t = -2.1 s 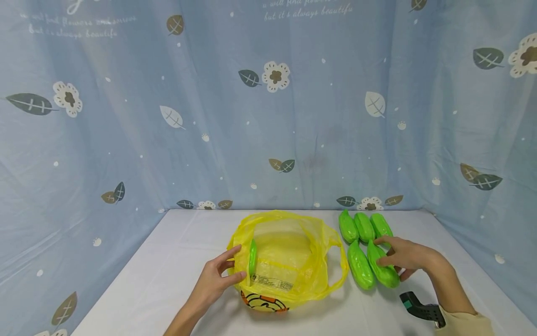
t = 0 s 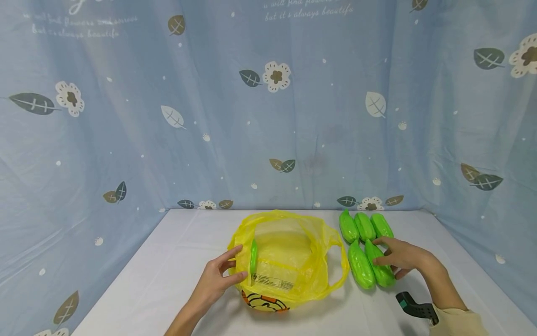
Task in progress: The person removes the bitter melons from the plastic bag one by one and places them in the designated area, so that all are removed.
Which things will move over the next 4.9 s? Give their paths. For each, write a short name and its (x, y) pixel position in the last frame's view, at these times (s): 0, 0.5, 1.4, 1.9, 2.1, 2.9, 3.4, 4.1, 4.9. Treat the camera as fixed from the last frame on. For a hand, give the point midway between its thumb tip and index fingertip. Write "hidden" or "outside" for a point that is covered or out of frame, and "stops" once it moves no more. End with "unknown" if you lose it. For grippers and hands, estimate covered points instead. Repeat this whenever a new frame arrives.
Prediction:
right hand: (374, 255) (374, 254) (376, 243) (375, 234) (372, 231) (348, 234) (332, 234) (298, 230) (278, 238)

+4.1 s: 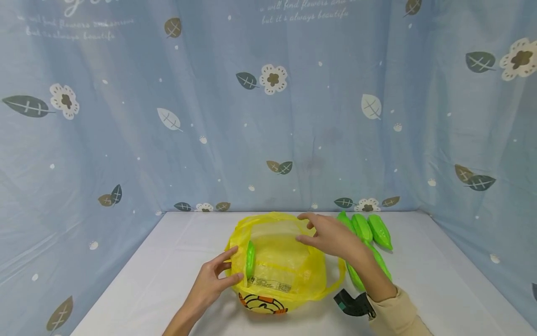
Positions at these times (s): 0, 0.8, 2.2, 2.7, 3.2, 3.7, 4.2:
right hand: (295, 232) (275, 240) (249, 247) (245, 251) (242, 252) (242, 256) (247, 255)

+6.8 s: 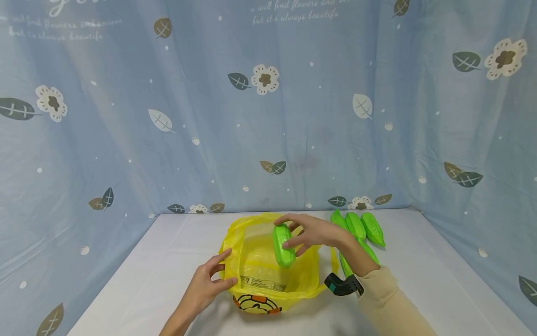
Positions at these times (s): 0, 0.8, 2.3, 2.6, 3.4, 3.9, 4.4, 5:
green bitter melon: (284, 245) (319, 236) (370, 247) (381, 249) (392, 263) stops
right hand: (277, 238) (318, 226) (370, 238) (380, 239) (389, 253) stops

